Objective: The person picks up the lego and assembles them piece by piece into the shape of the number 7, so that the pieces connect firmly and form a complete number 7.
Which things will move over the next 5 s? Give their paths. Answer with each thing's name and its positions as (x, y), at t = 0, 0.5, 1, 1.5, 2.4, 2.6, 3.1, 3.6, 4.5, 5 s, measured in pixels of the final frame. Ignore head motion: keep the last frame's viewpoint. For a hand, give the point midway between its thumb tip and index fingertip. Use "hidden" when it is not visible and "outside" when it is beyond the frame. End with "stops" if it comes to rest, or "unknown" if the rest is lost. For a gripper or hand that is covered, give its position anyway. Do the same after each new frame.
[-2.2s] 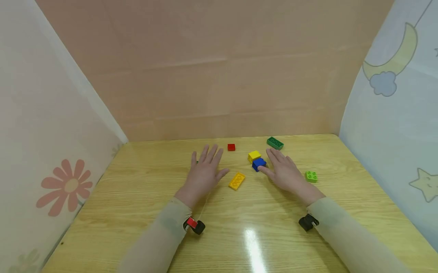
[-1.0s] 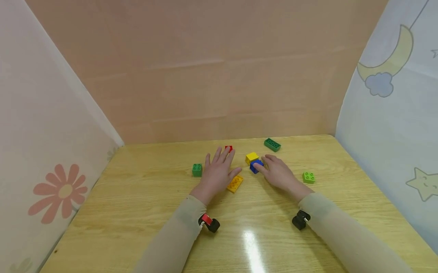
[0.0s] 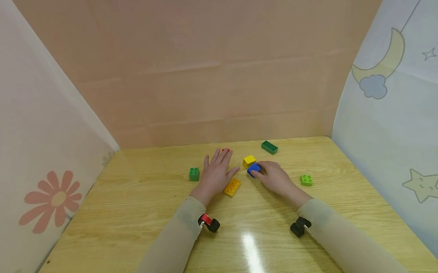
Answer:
blue square lego brick: (254, 170) (256, 175) (260, 186) (263, 193) stops
left hand: (239, 160) (240, 160) (244, 158) (248, 157) (254, 158) (255, 159) (255, 161) (255, 161) (254, 162) (250, 158)
right hand: (258, 168) (259, 175) (261, 188) (263, 196) (269, 198) stops

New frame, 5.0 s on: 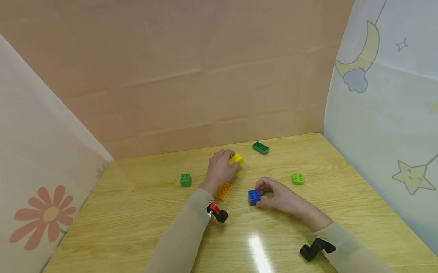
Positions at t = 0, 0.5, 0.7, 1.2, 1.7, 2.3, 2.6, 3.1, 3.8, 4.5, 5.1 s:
yellow square lego brick: (236, 159) (236, 160) (236, 161) (233, 162) (231, 166) (235, 171) (239, 175) (248, 183) (253, 188) stops
left hand: (240, 160) (237, 162) (236, 163) (233, 165) (232, 169) (236, 174) (239, 178) (247, 186) (253, 192) stops

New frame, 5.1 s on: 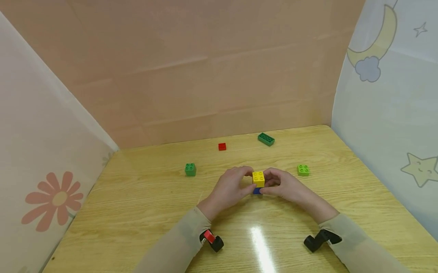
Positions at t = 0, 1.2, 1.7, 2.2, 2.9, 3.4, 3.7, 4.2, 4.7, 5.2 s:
left hand: (259, 181) (260, 182) (260, 183) (261, 183) (260, 183) (259, 180) (257, 177) (235, 168) (209, 161) (198, 161)
right hand: (263, 186) (263, 187) (263, 186) (265, 183) (265, 180) (263, 176) stops

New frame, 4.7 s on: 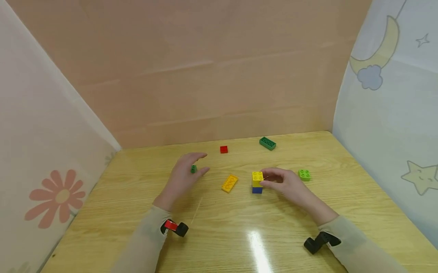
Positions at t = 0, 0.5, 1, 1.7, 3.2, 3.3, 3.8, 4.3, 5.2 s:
green square lego brick: (194, 169) (194, 169) (194, 169) (194, 169) (192, 172) (192, 171) (193, 172) (197, 168) (219, 164)
left hand: (211, 163) (200, 163) (194, 166) (190, 169) (192, 172) (192, 172) (192, 172) (197, 168) (219, 165)

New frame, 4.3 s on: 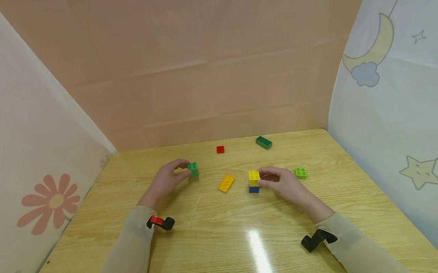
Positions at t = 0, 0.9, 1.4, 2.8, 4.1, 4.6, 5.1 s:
green square lego brick: (193, 169) (215, 164) (230, 164) (252, 168) stops
left hand: (193, 169) (216, 165) (231, 164) (254, 170) (257, 172) stops

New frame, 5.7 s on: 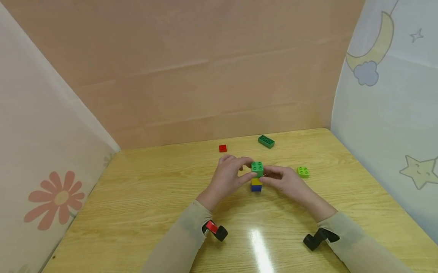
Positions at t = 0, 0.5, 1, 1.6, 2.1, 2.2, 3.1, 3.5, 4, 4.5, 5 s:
left hand: (260, 172) (260, 171) (256, 169) (242, 170) (237, 174) (236, 174) (231, 180) (232, 182) (233, 184) (233, 183) (231, 175)

